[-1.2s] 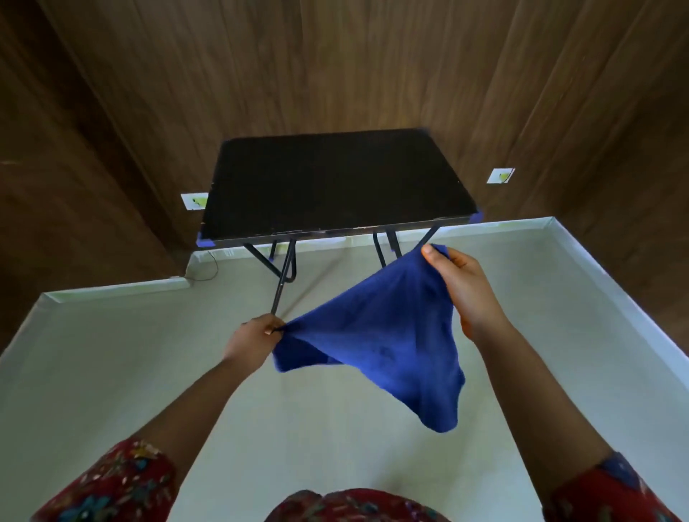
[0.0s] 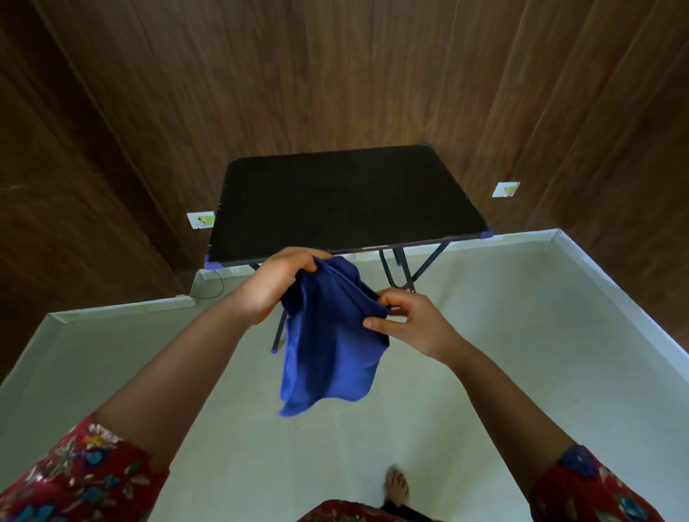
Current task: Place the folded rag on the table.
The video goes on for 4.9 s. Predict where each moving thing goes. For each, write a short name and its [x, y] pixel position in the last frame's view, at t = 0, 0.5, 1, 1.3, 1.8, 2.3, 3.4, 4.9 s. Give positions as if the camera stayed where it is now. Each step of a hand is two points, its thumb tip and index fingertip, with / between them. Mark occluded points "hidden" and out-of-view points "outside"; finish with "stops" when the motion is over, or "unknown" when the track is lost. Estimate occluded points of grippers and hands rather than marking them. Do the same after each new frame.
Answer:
blue cloth rag: [328, 332] [361, 269] [379, 253] [373, 311] [362, 272] [371, 291] [375, 256] [337, 206]
left hand: [317, 265]/[338, 263] [304, 239]/[335, 234] [330, 217]/[336, 219] [336, 269]/[341, 278] [325, 278]/[319, 251] [326, 267]/[326, 268] [340, 256]/[339, 256] [321, 211]/[324, 211]
right hand: [364, 325]/[375, 321] [395, 244]/[408, 232] [414, 204]/[408, 199] [405, 249]/[390, 270] [397, 252]/[393, 230] [402, 252]/[391, 260] [404, 237]/[400, 234] [353, 209]/[351, 204]

